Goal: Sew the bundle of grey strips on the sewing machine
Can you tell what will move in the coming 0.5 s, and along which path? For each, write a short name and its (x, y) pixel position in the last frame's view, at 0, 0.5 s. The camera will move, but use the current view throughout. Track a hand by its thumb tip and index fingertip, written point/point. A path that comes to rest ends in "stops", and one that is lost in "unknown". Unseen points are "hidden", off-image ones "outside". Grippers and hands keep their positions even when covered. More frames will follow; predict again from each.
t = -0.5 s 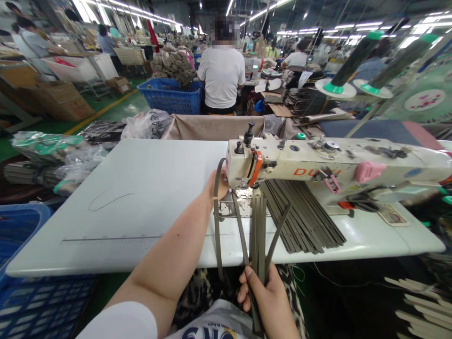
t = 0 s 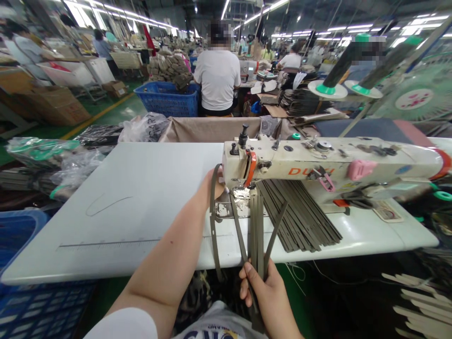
left hand: (228, 183)/(229, 179) (230, 203)/(231, 180)
right hand: (246, 259)/(249, 266) (258, 268)/(251, 265)

